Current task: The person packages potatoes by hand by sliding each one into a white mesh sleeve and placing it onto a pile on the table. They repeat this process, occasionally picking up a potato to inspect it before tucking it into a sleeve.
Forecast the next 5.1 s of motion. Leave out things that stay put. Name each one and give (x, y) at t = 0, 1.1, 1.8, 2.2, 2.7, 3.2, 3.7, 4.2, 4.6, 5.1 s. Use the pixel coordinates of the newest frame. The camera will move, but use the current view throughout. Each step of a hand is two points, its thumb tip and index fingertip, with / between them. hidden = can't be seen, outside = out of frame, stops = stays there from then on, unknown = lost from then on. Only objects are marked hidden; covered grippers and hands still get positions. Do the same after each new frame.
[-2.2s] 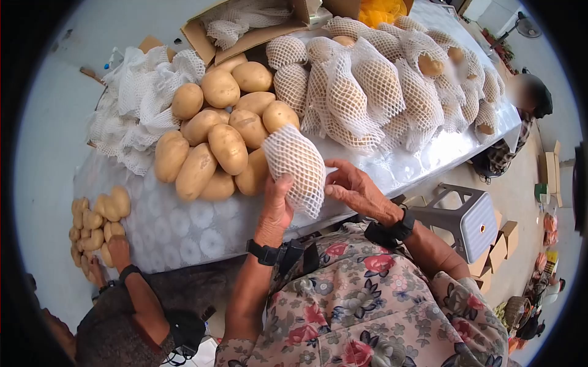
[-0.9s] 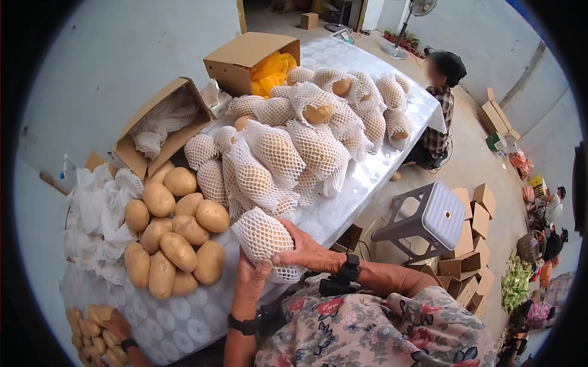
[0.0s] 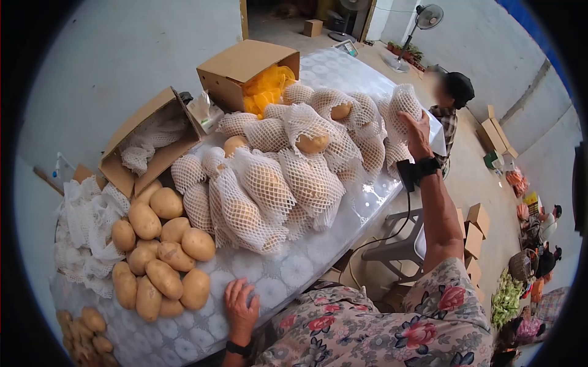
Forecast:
large potato in white mesh sleeve: (403, 109) (362, 80) (365, 94) hidden hidden hidden hidden hidden hidden hidden
short oval potato: (198, 244) (198, 244) (198, 244) (198, 244) (194, 247) (223, 276) (235, 291) (234, 290) (230, 294) (218, 325)
short white mesh sleeve: hidden hidden hidden hidden hidden hidden hidden (125, 177) (194, 239) (209, 300)
left hand: (255, 298)/(252, 288) (252, 295)/(250, 288) (255, 295)/(250, 289) (254, 294)/(248, 288) (219, 318)/(213, 313) (238, 299)/(202, 288) (245, 300)/(213, 288) (245, 298)/(211, 287) (242, 304)/(213, 290) (218, 340)/(204, 316)
right hand: (401, 113)/(413, 107) (363, 92)/(370, 72) (368, 75)/(371, 67) (345, 69)/(344, 59) (194, 259)/(175, 242) (224, 294)/(210, 272) (136, 194)/(130, 177) (131, 160)/(135, 155) (210, 226)/(206, 218) (233, 304)/(230, 298)

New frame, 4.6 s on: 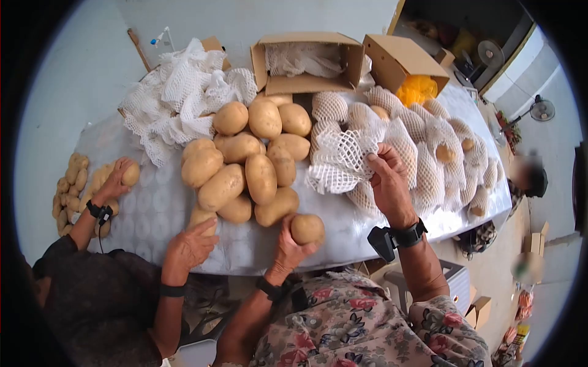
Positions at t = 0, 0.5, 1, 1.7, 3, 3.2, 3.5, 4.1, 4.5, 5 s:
short oval potato: (307, 229) (287, 250) (300, 266) (292, 257) (265, 281) (298, 256) (297, 237) (323, 229) (322, 231) (314, 231)
short white mesh sleeve: (344, 160) (304, 221) (314, 238) (299, 228) (304, 240) (294, 233) (308, 227) (322, 206) (323, 207) (313, 220)
left hand: (320, 243)/(299, 216) (291, 264)/(282, 235) (311, 281)/(294, 250) (293, 273)/(293, 238) (262, 307)/(275, 250) (301, 275)/(297, 243) (311, 252)/(301, 225) (309, 239)/(303, 214) (307, 228)/(305, 224) (307, 255)/(305, 252)
right hand: (370, 158)/(371, 150) (326, 237)/(329, 230) (330, 229)/(327, 228) (316, 256)/(310, 245) (317, 242)/(319, 235) (311, 242)/(310, 233) (309, 261)/(302, 252) (316, 249)/(336, 213) (322, 247)/(335, 212) (325, 246)/(329, 227)

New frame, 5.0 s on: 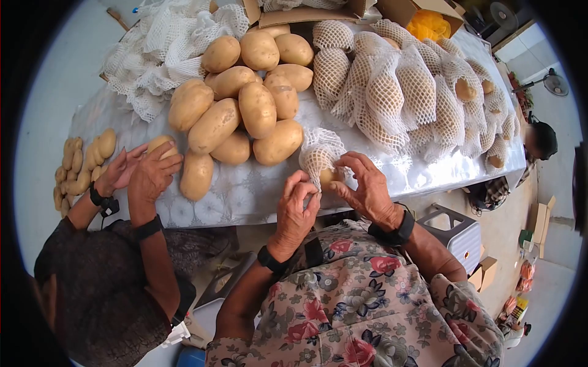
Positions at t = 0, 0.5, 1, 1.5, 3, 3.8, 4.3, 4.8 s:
short oval potato: (322, 169) (328, 168) (335, 168) (342, 173) (333, 176) (350, 159) (336, 182) (343, 185)
short white mesh sleeve: (321, 154) (328, 160) (337, 159) (343, 173) (332, 180) (352, 153) (334, 181) (342, 184)
left hand: (316, 196)/(313, 193) (321, 202)/(317, 195) (343, 187)/(318, 148) (340, 190)/(330, 152) (311, 189)/(326, 162) (362, 196)/(329, 147) (331, 165)/(326, 150) (325, 156)/(325, 149)
right hand: (336, 184)/(340, 161) (348, 199)/(347, 192) (355, 188)/(358, 171) (363, 176)/(345, 146) (360, 132)/(357, 129) (370, 176)/(363, 137) (339, 201)/(347, 156) (355, 177)/(340, 155)

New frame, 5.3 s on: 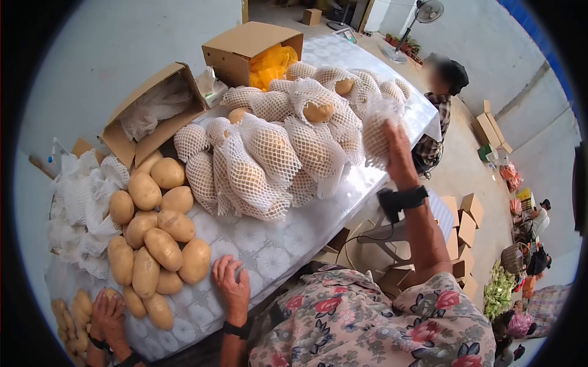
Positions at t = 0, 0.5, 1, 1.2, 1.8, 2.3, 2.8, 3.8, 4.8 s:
short oval potato: (382, 134) (405, 94) (385, 85) (387, 85) hidden hidden hidden hidden hidden
short white mesh sleeve: (382, 132) (404, 92) (384, 84) (387, 84) hidden hidden hidden hidden hidden
long oval potato: (164, 249) (164, 249) (164, 249) (164, 249) (164, 249) (164, 249) (162, 252) (204, 232) (243, 250)
left hand: (243, 271)/(238, 265) (241, 270)/(238, 264) (238, 268)/(237, 263) (237, 268)/(237, 263) (240, 268)/(238, 263) (231, 280)/(228, 277) (226, 281)/(224, 279) (233, 262)/(215, 247) (252, 264)/(224, 245)
right hand: (387, 122)/(379, 120) (405, 84)/(412, 87) (380, 78)/(390, 75) (377, 78)/(390, 73) (339, 79)/(336, 70) (202, 242)/(198, 234) (154, 261)/(144, 232) (217, 247)/(210, 217) (173, 116)/(174, 108)

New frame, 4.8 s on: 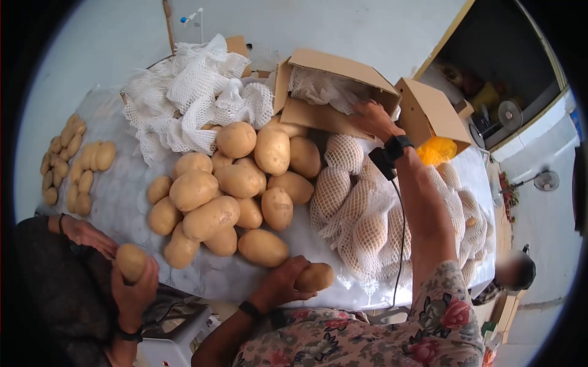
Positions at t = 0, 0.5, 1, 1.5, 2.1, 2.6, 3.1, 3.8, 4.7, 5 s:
long oval potato: (313, 277) (313, 271) (307, 276) (288, 300) (285, 318) (272, 319) (274, 311) (293, 283) (298, 286) (298, 286)
long white mesh sleeve: (346, 100) (353, 114) (373, 225) (309, 267) (303, 272) (297, 284) (310, 284) (318, 272) (298, 281) (299, 283)
left hand: (314, 295)/(309, 265) (316, 290)/(305, 258) (313, 295)/(301, 260) (282, 323)/(289, 274) (284, 340)/(285, 299) (273, 339)/(269, 302) (276, 326)/(270, 294) (293, 296)/(279, 271) (280, 312)/(283, 308) (269, 290)/(263, 272)
right hand: (352, 119)/(355, 111) (368, 112)/(369, 112) (403, 235)/(399, 227) (331, 282)/(328, 267) (298, 294)/(306, 284) (307, 292)/(307, 289) (297, 312)/(294, 304) (309, 302)/(312, 293) (304, 316)/(304, 311) (318, 300)/(326, 283)

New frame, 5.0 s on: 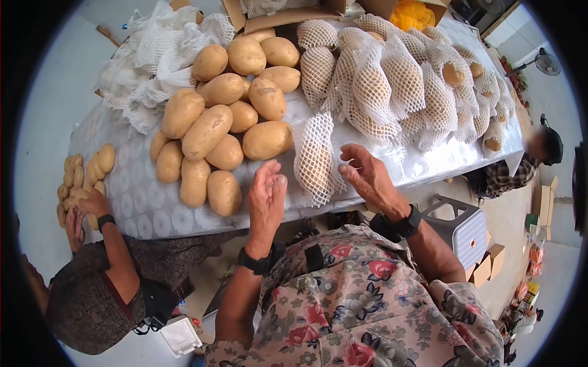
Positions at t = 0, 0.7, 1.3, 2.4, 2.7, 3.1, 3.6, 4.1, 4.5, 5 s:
long oval potato: (315, 164) (293, 170) (288, 176) (348, 136) (429, 29) (407, 45) (401, 40) (400, 37) hidden hidden
long white mesh sleeve: (315, 160) (292, 168) (287, 175) (347, 134) (429, 29) (406, 44) (399, 39) (399, 36) hidden hidden
left hand: (286, 179)/(275, 164) (297, 191)/(289, 157) (274, 193)/(287, 163) (322, 168)/(312, 144) (300, 185)/(301, 176) (302, 183)/(302, 175) stops
right hand: (342, 170)/(345, 152) (321, 162)/(317, 160) (315, 178)/(310, 184) (352, 153)/(345, 126) (433, 35)/(429, 31) (401, 45)/(413, 46) (398, 47)/(402, 32) (377, 15)/outside (378, 46)/(359, 35) (363, 46)/(366, 43)

